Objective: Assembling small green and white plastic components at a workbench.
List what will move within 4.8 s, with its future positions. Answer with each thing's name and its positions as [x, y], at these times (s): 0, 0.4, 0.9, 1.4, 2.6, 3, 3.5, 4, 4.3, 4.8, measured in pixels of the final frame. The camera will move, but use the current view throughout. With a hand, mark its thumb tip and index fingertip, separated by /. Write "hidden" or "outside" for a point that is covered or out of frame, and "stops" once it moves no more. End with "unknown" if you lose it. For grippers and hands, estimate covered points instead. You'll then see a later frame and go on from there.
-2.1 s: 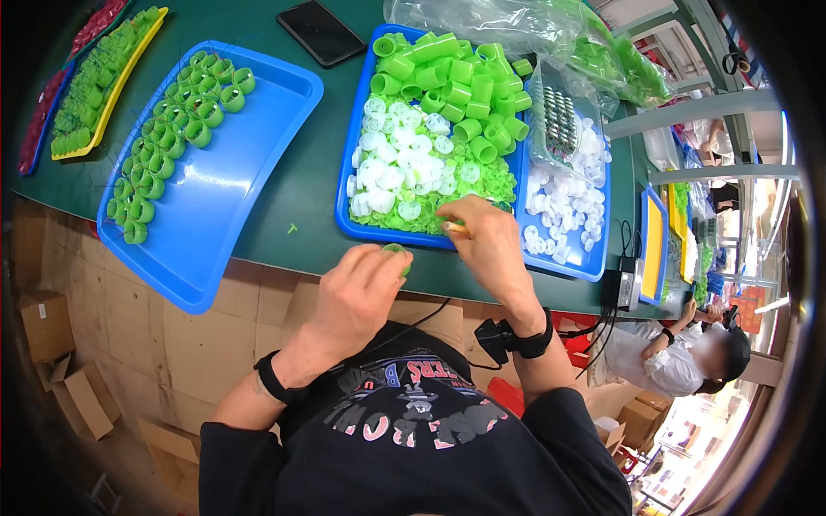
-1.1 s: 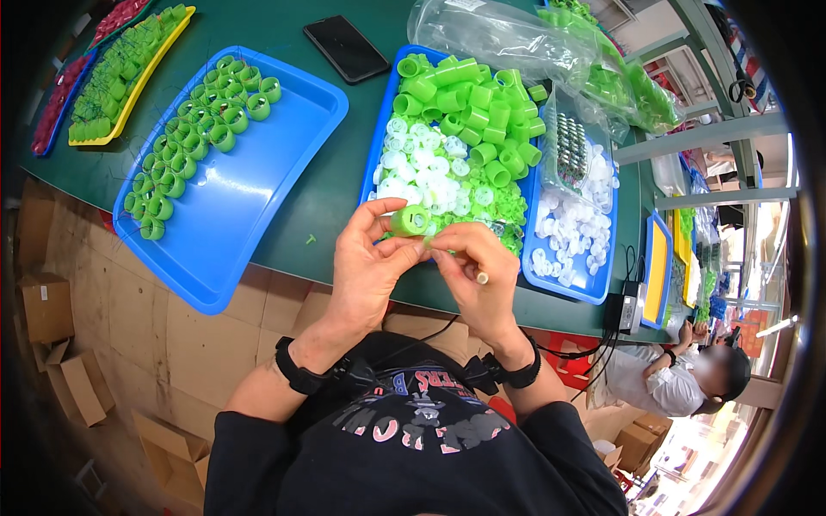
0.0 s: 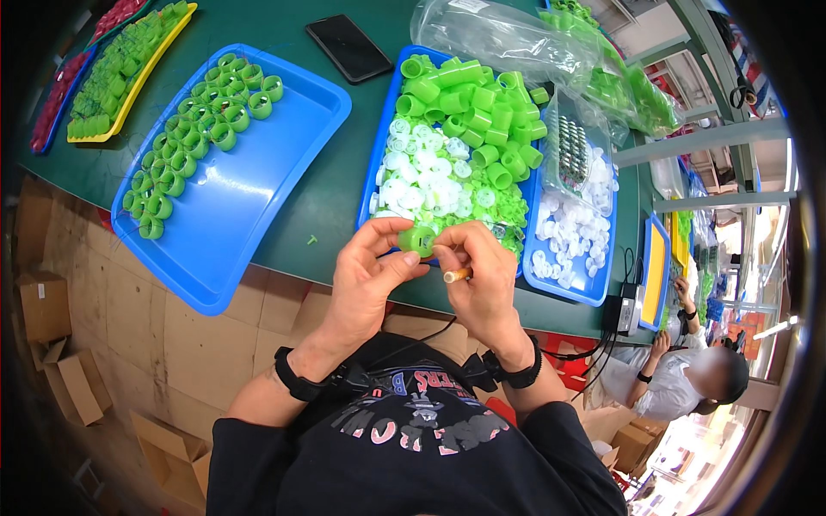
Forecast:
wooden stick tool: [458, 273] [448, 273] [443, 274] [452, 273] [446, 293] [484, 274] [450, 261] [442, 252] [444, 266] [456, 251]
green cylindrical plastic housing: [416, 241] [411, 245] [405, 247] [407, 265] [404, 291] [397, 290] [401, 284] [402, 284] [400, 285] [386, 282]
small green plastic button: [431, 245] [426, 247] [419, 250] [414, 271] [408, 295] [400, 289] [404, 285] [404, 285] [403, 286] [389, 282]
left hand: [416, 256]/[410, 224] [419, 263]/[407, 230] [415, 264]/[400, 229] [406, 281]/[415, 243] [413, 305]/[411, 269] [402, 299]/[393, 275] [404, 295]/[395, 269] [401, 296]/[394, 269] [400, 294]/[395, 269] [393, 292]/[385, 264]
right hand: [437, 250]/[444, 243] [433, 251]/[440, 244] [424, 253]/[432, 247] [418, 272]/[412, 247] [414, 291]/[407, 269] [515, 237]/[475, 213] [503, 237]/[449, 254] [498, 213]/[449, 249] [492, 244]/[440, 271] [413, 253]/[416, 254]

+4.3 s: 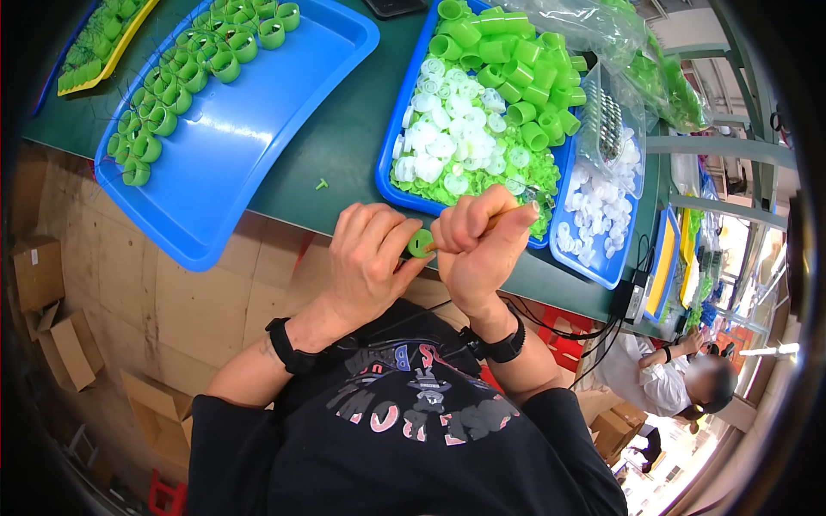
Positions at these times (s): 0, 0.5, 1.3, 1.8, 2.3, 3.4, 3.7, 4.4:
wooden stick tool: [480, 226] [496, 211] [495, 235] [581, 210] [543, 185] [572, 223] [539, 235] [503, 250]
green cylindrical plastic housing: [419, 243] [407, 237] [336, 175] [176, 82] [215, 79] stops
white plastic disc: hidden hidden hidden hidden hidden [502, 178] [473, 200] [466, 213]
small round circuit board with wires: hidden hidden hidden hidden hidden [551, 194] [500, 207] [479, 216]
left hand: [417, 253]/[416, 225] [413, 250]/[408, 217] [357, 193]/[341, 122] [181, 110]/[179, 82] [411, 163]/[418, 131] [497, 173]/[506, 155] [470, 210]/[479, 176] [460, 227]/[470, 191]
right hand: [541, 207]/[474, 231] [446, 207]/[448, 209] [451, 230]/[455, 216] [559, 191]/[559, 191] [539, 188]/[542, 180] [561, 194]/[556, 187] [509, 213]/[518, 208] [488, 220]/[499, 215]

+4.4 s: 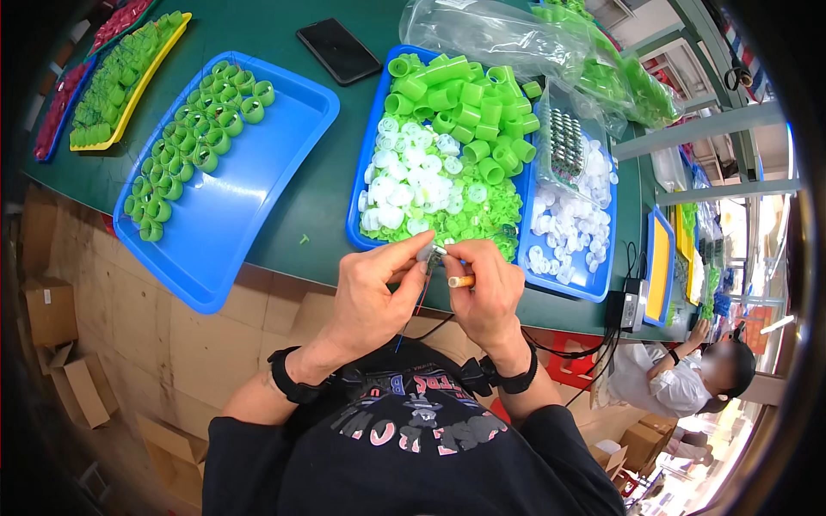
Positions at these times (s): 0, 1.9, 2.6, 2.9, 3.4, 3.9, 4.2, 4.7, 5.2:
wooden stick tool: [462, 280] [491, 273] [544, 273] [545, 272] [489, 271] [474, 273] [475, 264] [468, 278] [474, 279]
white plastic disc: [425, 252] hidden [539, 232] [531, 228] [460, 243] hidden hidden hidden hidden
small round circuit board with wires: [436, 253] [472, 245] [538, 237] [530, 235] [462, 247] hidden hidden hidden hidden
green cylindrical plastic housing: hidden hidden hidden [480, 172] [445, 235] [450, 259] [446, 263] [443, 263] [444, 275]
left hand: [420, 265]/[426, 232] [457, 255]/[470, 244] [492, 180]/[483, 164] [483, 194]/[484, 156] [440, 254]/[445, 214] [450, 273]/[447, 239] [450, 275]/[442, 243] [446, 275]/[441, 246] [437, 284]/[438, 261]
right hand: [447, 256]/[453, 250] [477, 249]/[463, 248] [546, 240]/[541, 240] [540, 243]/[535, 238] [469, 247]/[465, 237] [468, 253]/[457, 246] [464, 255]/[451, 248] [461, 251]/[449, 245] [463, 258]/[444, 242]

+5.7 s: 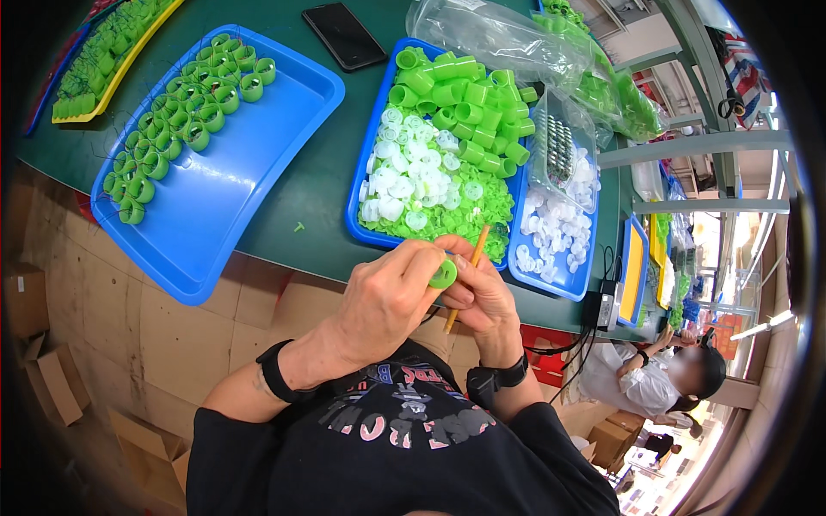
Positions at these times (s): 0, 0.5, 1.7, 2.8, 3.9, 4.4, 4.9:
wooden stick tool: [467, 279] [468, 280] [457, 302] [484, 263] [487, 277] [461, 298] [444, 300]
small round circuit board with wires: hidden hidden [438, 289] [420, 281] [426, 270] [410, 271] [406, 274]
green cylindrical plastic housing: [441, 273] [433, 277] [396, 273] [386, 279] [390, 268] stops
left hand: [436, 283]/[440, 257] [430, 290]/[434, 261] [394, 281]/[394, 260] [407, 282]/[408, 272] [395, 288]/[401, 241] [391, 279]/[397, 247] [391, 280]/[397, 249]
right hand: [457, 257]/[436, 243] [452, 262]/[440, 242] [443, 298]/[451, 285] [435, 269]/[436, 244] [431, 271]/[433, 259] [423, 270]/[427, 261] [421, 271]/[422, 260]

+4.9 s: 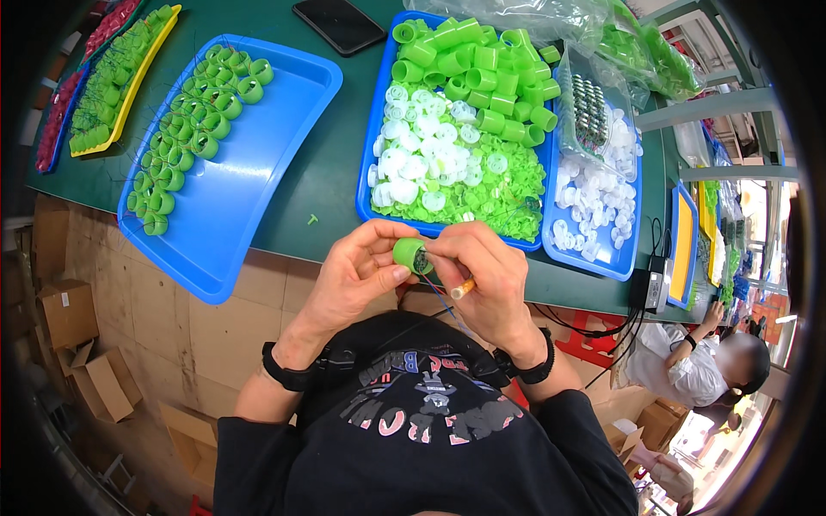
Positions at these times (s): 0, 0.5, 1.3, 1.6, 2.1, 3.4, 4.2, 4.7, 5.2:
wooden stick tool: [463, 288] [458, 261] [533, 244] [471, 261] [446, 291] [477, 257] [461, 253] [453, 242] [471, 255]
right hand: [439, 257]/[436, 245] [436, 264]/[436, 237] [553, 199]/[506, 197] [531, 210]/[471, 246] [413, 261]/[415, 284] [521, 206]/[491, 256] [487, 201]/[464, 253] [436, 198]/[422, 242] [458, 215]/[442, 260]

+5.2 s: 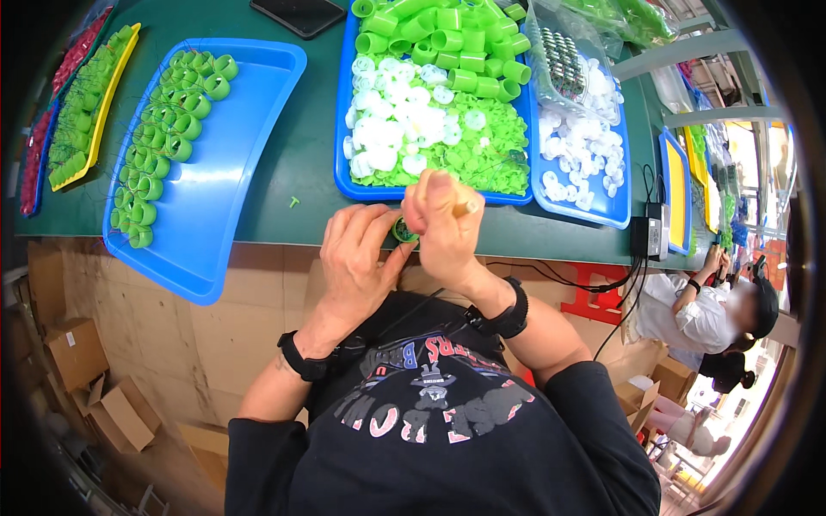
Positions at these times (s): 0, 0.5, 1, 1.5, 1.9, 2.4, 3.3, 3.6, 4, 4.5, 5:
wooden stick tool: [458, 210] [502, 196] [450, 227] [445, 218] [445, 216] [440, 223] [515, 147] [484, 149] [485, 175] [459, 204] [439, 240]
white plastic disc: hidden hidden hidden [406, 204] [402, 202] [399, 208] [347, 210] [353, 211] [375, 212] stops
green cylindrical plastic housing: [405, 231] [392, 228] [408, 206] [407, 200] [404, 198] [401, 204] [350, 206] [354, 207] [376, 207] stops
small green plastic button: hidden hidden hidden hidden hidden hidden hidden hidden [414, 188] [399, 196] [390, 206]
left hand: [403, 242]/[396, 213] [394, 239]/[386, 212] [401, 232]/[395, 184] [404, 222]/[393, 180] [404, 220]/[389, 180] [403, 225]/[391, 186] [354, 221]/[345, 184] [364, 221]/[352, 185] [384, 226]/[375, 187] stops
right hand: [438, 170]/[429, 222] [521, 145]/[497, 173] [431, 195]/[406, 188] [430, 197]/[403, 178] [433, 187]/[408, 176] [423, 192]/[405, 180] [502, 148]/[501, 138] [480, 151]/[478, 146] [418, 190]/[418, 180] [404, 201]/[401, 187] [404, 210]/[395, 199]

